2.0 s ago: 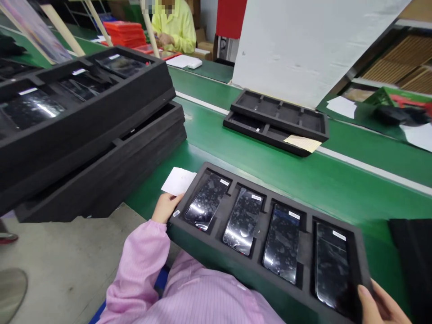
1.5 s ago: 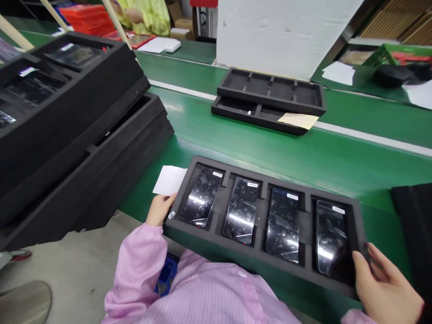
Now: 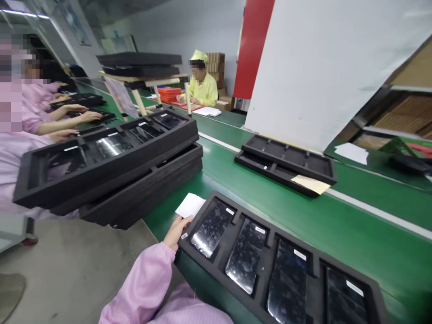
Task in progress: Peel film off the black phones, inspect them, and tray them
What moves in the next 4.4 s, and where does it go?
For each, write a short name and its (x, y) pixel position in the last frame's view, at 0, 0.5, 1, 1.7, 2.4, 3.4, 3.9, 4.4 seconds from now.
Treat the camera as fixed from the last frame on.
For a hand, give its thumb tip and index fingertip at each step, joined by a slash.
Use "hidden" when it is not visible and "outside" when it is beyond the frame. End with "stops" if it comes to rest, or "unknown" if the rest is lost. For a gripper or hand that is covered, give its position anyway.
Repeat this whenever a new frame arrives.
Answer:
black foam four-slot tray: (269, 270) (264, 276) (275, 263) (303, 246) (266, 271) (265, 268) (264, 280) (262, 263)
black phone with film: (346, 302) outside outside (248, 210) (210, 229) (209, 225) (205, 228) (210, 227)
black phone with film: (289, 283) (289, 298) (298, 286) (291, 234) (245, 254) (242, 250) (240, 258) (242, 252)
black phone with film: (246, 256) (247, 258) (258, 240) (328, 255) (284, 276) (280, 270) (286, 292) (276, 264)
black phone with film: (213, 229) (211, 230) (227, 205) (379, 287) outside (343, 319) outside (327, 299)
left hand: (194, 215)/(193, 213) (199, 219)/(195, 222) (195, 220)/(193, 219) (194, 219)/(194, 216) (196, 218)/(195, 214) (196, 216)/(195, 212) (180, 218)/(164, 204) (193, 229)/(196, 214)

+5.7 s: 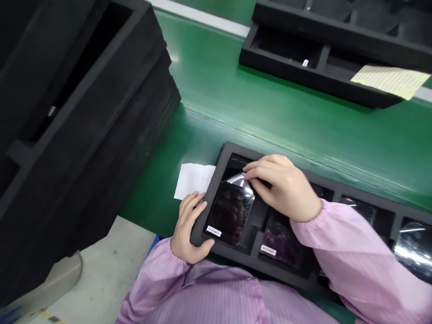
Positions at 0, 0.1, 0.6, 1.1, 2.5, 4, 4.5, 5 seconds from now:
left hand: (213, 238)/(207, 202) (213, 238)/(206, 201) (211, 243)/(207, 202) (210, 240)/(207, 204) (171, 172)/(173, 163) (203, 133)/(202, 122) stops
right hand: (251, 174)/(246, 180) (261, 181)/(257, 187) (269, 180)/(273, 184) (260, 183)/(253, 170) (246, 179)/(249, 170) (232, 177)/(220, 169) (297, 179)/(287, 168) (309, 199)/(299, 187)

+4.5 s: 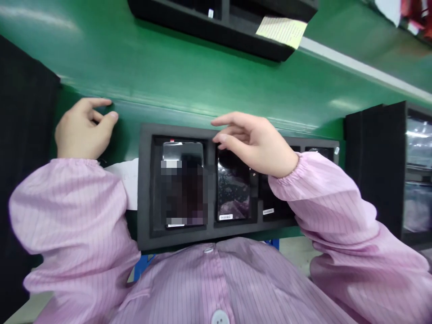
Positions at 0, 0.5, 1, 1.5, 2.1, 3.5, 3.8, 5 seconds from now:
right hand: (221, 138)/(210, 129) (241, 154)/(233, 146) (232, 151)/(226, 146) (233, 154)/(218, 145) (242, 152)/(234, 156) (259, 160)/(270, 162) (256, 158)/(266, 158) (254, 157)/(262, 160)

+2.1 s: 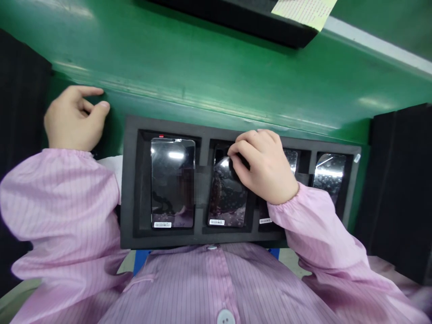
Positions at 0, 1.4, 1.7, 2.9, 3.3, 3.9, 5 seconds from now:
right hand: (239, 153)/(230, 157) (257, 164)/(269, 167) (254, 161)/(264, 162) (251, 160)/(260, 165) (238, 160)/(231, 152) (229, 169)/(225, 143) (292, 164)/(282, 158)

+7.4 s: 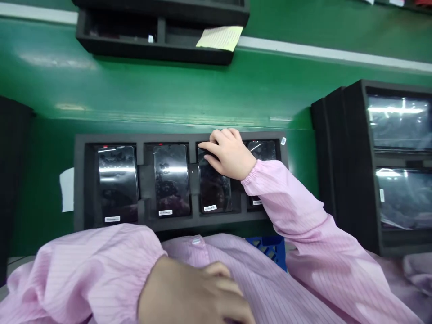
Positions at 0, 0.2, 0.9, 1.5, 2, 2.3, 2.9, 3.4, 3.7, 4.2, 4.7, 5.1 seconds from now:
right hand: (206, 155)/(200, 147) (206, 155)/(200, 147) (207, 156)/(200, 151) (234, 154)/(232, 158) (210, 156)/(190, 141) (200, 164)/(181, 149) (277, 151)/(268, 147) (269, 152)/(261, 148) (255, 153)/(251, 146) (293, 162)/(294, 169) (263, 157)/(258, 152) (278, 153)/(268, 136)

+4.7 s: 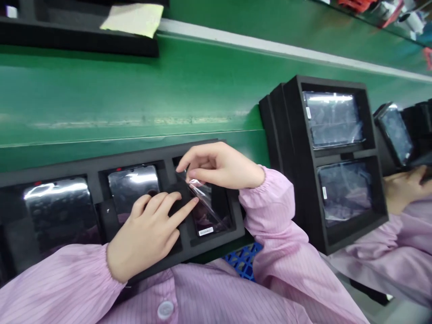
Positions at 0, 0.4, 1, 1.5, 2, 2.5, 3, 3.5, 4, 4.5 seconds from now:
black phone with film: (64, 219) (64, 219) (64, 219) (64, 219) (64, 219) (64, 219) (63, 234) (51, 217) outside outside
black phone with film: (135, 193) (135, 193) (135, 193) (135, 193) (156, 208) (119, 225) (77, 207) (62, 198) (23, 248) (47, 255)
black phone with film: (205, 198) (205, 198) (209, 189) (137, 214) (148, 199) (100, 220) (56, 206) (40, 201) (3, 267) (36, 273)
left hand: (176, 218)/(194, 200) (174, 217)/(195, 201) (211, 202)/(213, 185) (117, 254)/(142, 222) (0, 257)/outside outside outside unknown
right hand: (191, 178)/(180, 174) (202, 174)/(187, 153) (212, 220)/(207, 193) (143, 249)/(151, 195) (136, 223)/(155, 185) (83, 252)/(125, 185) (40, 242)/(65, 179) (42, 245)/(54, 175) outside outside/(18, 174)

